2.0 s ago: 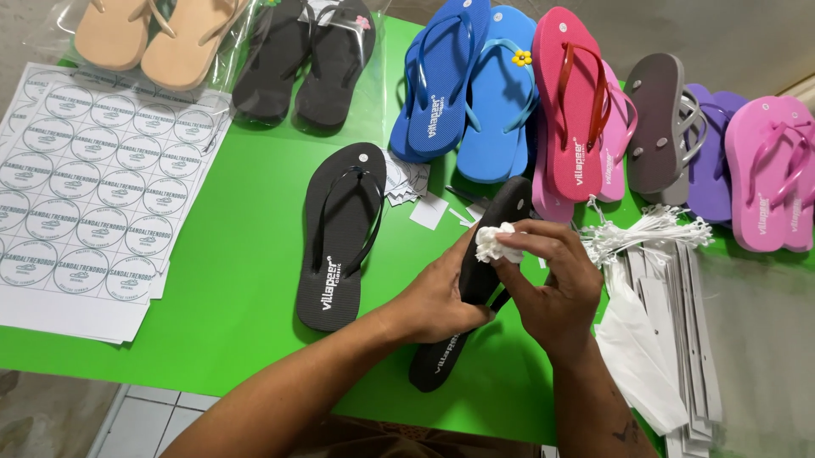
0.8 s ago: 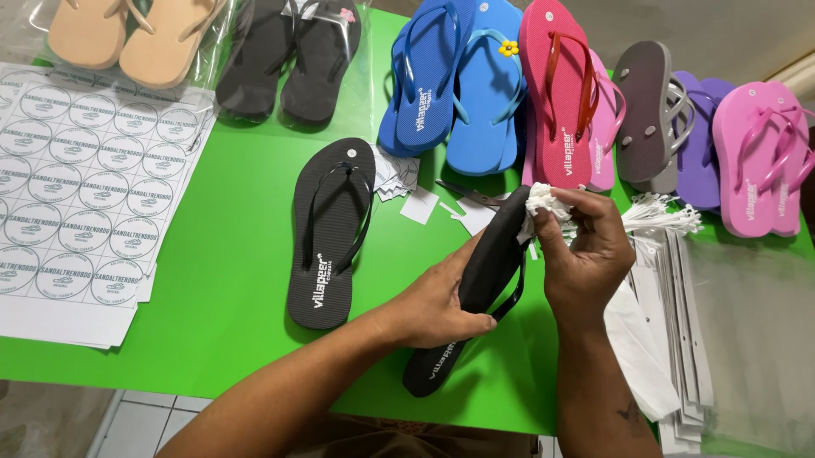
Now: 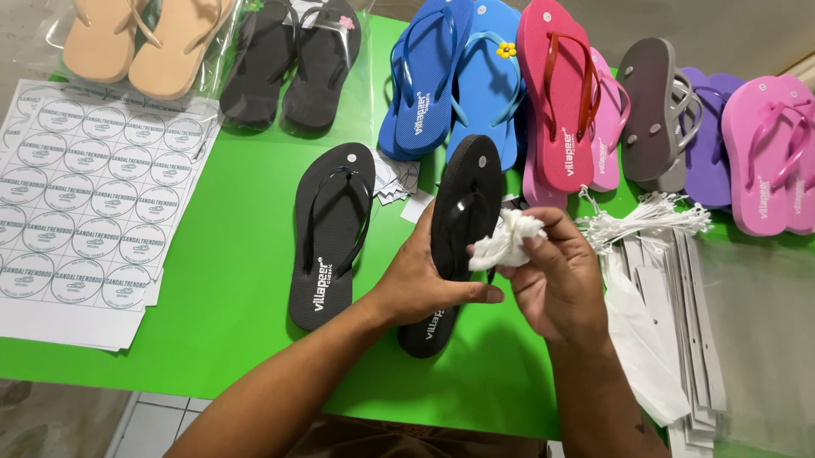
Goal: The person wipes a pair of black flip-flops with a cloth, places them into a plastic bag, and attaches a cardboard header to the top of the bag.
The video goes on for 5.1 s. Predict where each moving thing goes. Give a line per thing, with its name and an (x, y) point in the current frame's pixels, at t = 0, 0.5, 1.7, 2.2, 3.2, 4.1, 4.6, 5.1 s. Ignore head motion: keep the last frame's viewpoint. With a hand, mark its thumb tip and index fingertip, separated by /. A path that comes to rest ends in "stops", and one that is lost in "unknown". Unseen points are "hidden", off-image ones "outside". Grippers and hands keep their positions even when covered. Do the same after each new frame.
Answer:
black flip-flop: (455, 246) (446, 239) (442, 244) (469, 270) (429, 231) (443, 247) (463, 267) (475, 280)
crumpled white cloth: (507, 240) (491, 237) (494, 235) (531, 210) (471, 243) (487, 238) (509, 218) (542, 205)
left hand: (503, 291)/(475, 194) (448, 265)/(451, 230) (450, 276)/(452, 235) (466, 303)/(487, 256) (433, 256)/(428, 214) (449, 276)/(449, 235) (467, 299)/(478, 256) (468, 312)/(493, 265)
right hand: (529, 235)/(526, 217) (485, 247)/(514, 206) (485, 243)/(506, 217) (520, 212)/(540, 196) (463, 251)/(469, 224) (481, 245)/(489, 221) (498, 225)/(511, 202) (533, 208)/(552, 191)

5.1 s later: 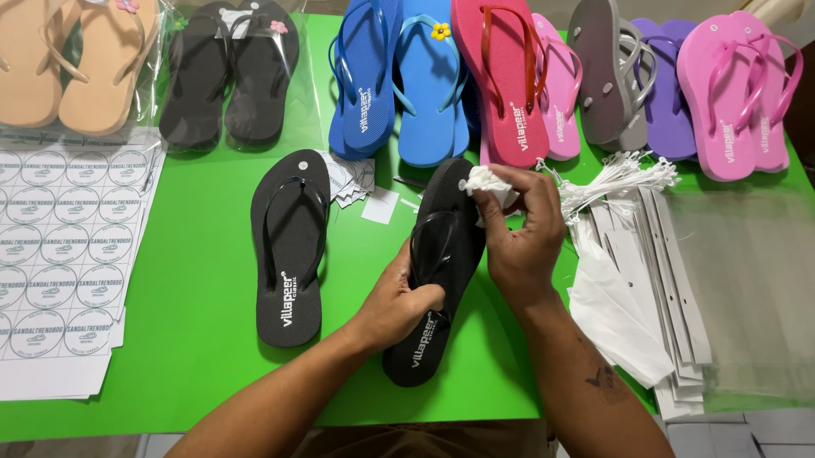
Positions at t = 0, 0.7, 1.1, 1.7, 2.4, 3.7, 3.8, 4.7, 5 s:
black flip-flop: (437, 270) (418, 252) (416, 248) (413, 245) (417, 247) (370, 213) (366, 208) (340, 201) (329, 202)
crumpled white cloth: (488, 184) (466, 195) (479, 194) (475, 191) (455, 206) (459, 221) (445, 241) (409, 262) (412, 281)
left hand: (434, 303)/(452, 252) (428, 287)/(438, 235) (420, 280)/(423, 239) (426, 276)/(424, 236) (422, 274)/(426, 235) (362, 196)/(368, 174) (342, 201)/(350, 177) (312, 216)/(305, 178) (305, 212)/(301, 175)
right hand: (478, 189)/(496, 168) (459, 201)/(471, 177) (488, 193)/(498, 174) (466, 194)/(485, 175) (441, 212)/(461, 191) (450, 223)/(456, 207) (436, 251)/(440, 230) (409, 264)/(401, 249) (414, 286)/(405, 274)

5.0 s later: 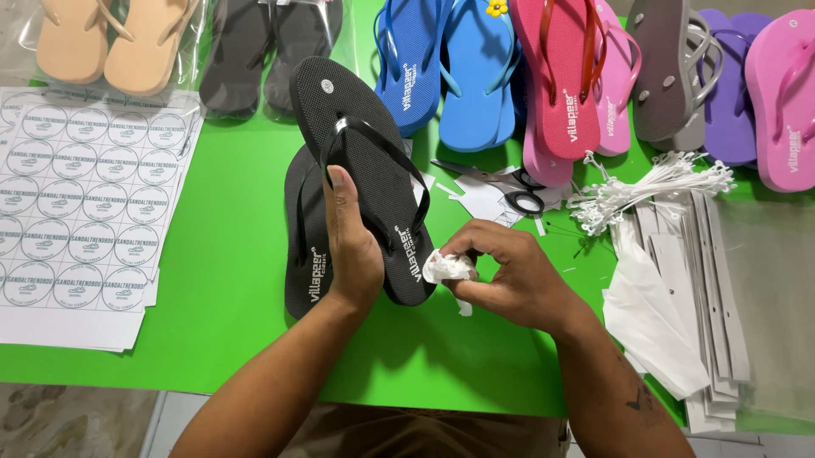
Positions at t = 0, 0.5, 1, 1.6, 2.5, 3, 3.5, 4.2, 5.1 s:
black flip-flop: (368, 181) (386, 185) (432, 212) (444, 230) (425, 216) (401, 190) (468, 256) (470, 252) (453, 251)
black flip-flop: (312, 226) (312, 226) (312, 226) (312, 226) (312, 226) (312, 226) (312, 226) (312, 226) (356, 222)
crumpled white cloth: (448, 268) (454, 252) (487, 219) (535, 197) (484, 222) (519, 216) hidden hidden (567, 211)
left hand: (344, 189)/(341, 151) (351, 187)/(353, 152) (383, 184)/(424, 165) (415, 197)/(438, 185) (394, 184)/(421, 173) (401, 170)/(404, 145) (480, 237)/(469, 187) (478, 233)/(461, 177) (336, 179)/(321, 184)
right hand: (450, 274)/(442, 261) (451, 259)/(447, 241) (479, 226)/(484, 208) (516, 198)/(528, 187) (473, 232)/(482, 225) (496, 214)/(512, 210) (542, 180)/(517, 185) (496, 190)/(482, 184) (490, 206)/(488, 169)

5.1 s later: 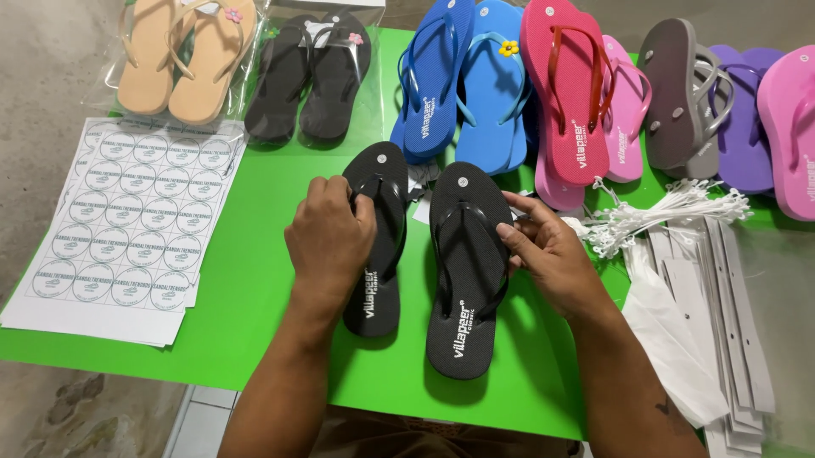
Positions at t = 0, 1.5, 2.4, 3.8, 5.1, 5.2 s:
black flip-flop: (466, 268) (467, 272) (509, 232) (490, 228) (522, 177) (522, 169)
black flip-flop: (377, 238) (400, 267) (427, 224) (430, 227) (451, 168) (451, 152)
left hand: (360, 199)/(347, 204) (403, 233)/(362, 213) (419, 195)/(398, 165) (444, 204)/(413, 169) (424, 142)/(403, 114) (432, 124)/(413, 95)
right hand: (502, 226)/(500, 193) (482, 263)/(510, 231) (539, 208)/(563, 186) (516, 208)/(533, 189) (539, 196)/(566, 160) (541, 194)/(574, 155)

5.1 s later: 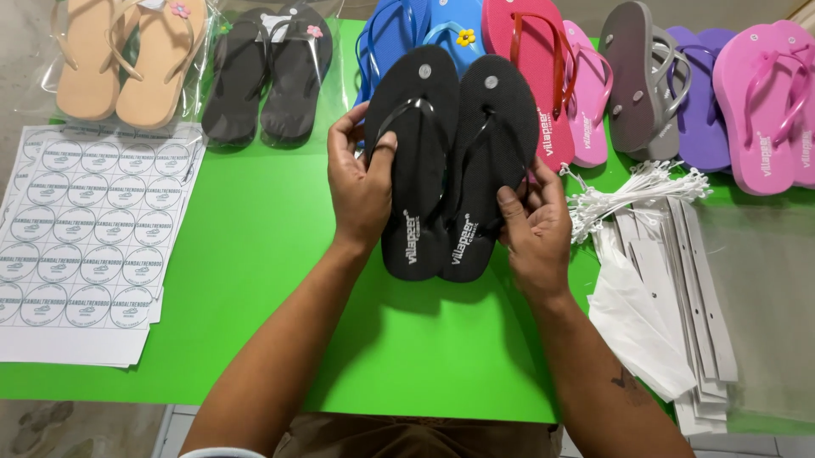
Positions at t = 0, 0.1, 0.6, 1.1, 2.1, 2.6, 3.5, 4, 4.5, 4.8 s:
black flip-flop: (486, 167) (486, 159) (459, 152) stops
black flip-flop: (415, 162) (415, 145) (402, 156) stops
clear plastic bag with white header: hidden hidden hidden hidden (753, 287) (733, 278) (741, 293) (739, 284) (709, 216) (364, 263)
left hand: (385, 136)/(362, 107) (392, 117)/(371, 88) (412, 166)/(368, 121) (444, 266)/(431, 177) (305, 167)/(299, 136) (286, 157)/(284, 135) (295, 161)/(300, 138) (301, 162)/(305, 140) (316, 155)/(330, 150) (253, 134)/(330, 147)
right hand: (504, 186)/(529, 148) (506, 183)/(537, 142) (507, 191)/(532, 156) (677, 266)/(709, 252) (728, 304)/(728, 304) (698, 305)/(705, 303) (702, 323)/(702, 303) (706, 321)/(712, 294) (637, 242)/(624, 233) (484, 238)/(472, 244)

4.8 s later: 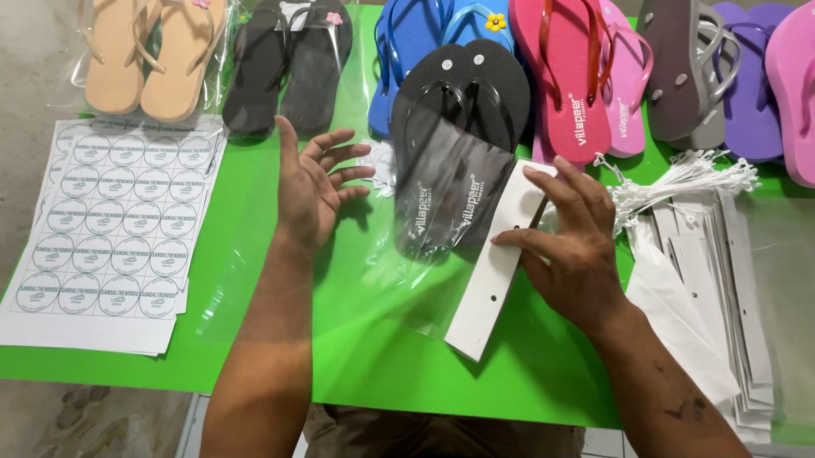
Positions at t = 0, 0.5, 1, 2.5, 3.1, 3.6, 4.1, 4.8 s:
clear plastic bag with white header: (388, 254) (431, 236) (478, 238) (469, 234) (391, 281) (393, 275) (374, 287) (369, 288)
left hand: (277, 123)/(353, 136) (329, 165)/(361, 150) (356, 152)/(363, 167) (348, 144)/(349, 162) (457, 294)/(428, 228) (338, 246)/(286, 210) (385, 265)/(343, 216) (420, 177)/(396, 170)
right hand: (513, 230)/(501, 237) (561, 207)/(582, 162) (631, 174)/(637, 187) (571, 205)/(590, 177) (492, 238)/(499, 240) (487, 243)/(497, 250) (498, 251)/(507, 274) (494, 181)/(500, 180)

